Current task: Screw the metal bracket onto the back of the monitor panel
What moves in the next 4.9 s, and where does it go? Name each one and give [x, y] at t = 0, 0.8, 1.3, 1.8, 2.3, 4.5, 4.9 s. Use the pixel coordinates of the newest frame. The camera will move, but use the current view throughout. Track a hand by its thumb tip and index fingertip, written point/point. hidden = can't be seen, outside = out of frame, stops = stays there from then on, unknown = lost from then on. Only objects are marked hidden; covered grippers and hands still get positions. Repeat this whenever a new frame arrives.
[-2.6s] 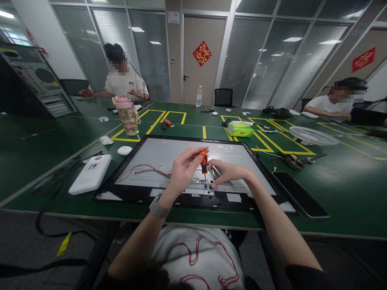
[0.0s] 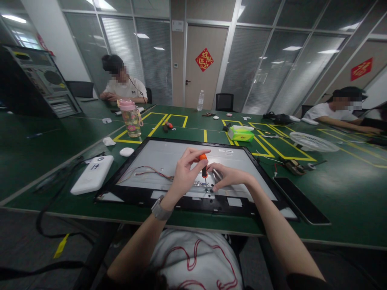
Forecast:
left hand: [206, 160]/[211, 153] [207, 161]/[209, 155] [199, 157]/[207, 150] [202, 158]/[212, 152] stops

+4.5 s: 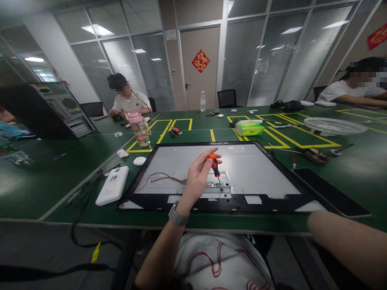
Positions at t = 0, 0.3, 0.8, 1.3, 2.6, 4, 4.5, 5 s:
left hand: [212, 160]/[217, 150] [212, 159]/[217, 149] [211, 159]/[218, 150] [213, 161]/[219, 150] [219, 157]/[227, 152] [217, 157]/[223, 149] [221, 159]/[226, 152] [218, 156]/[224, 150]

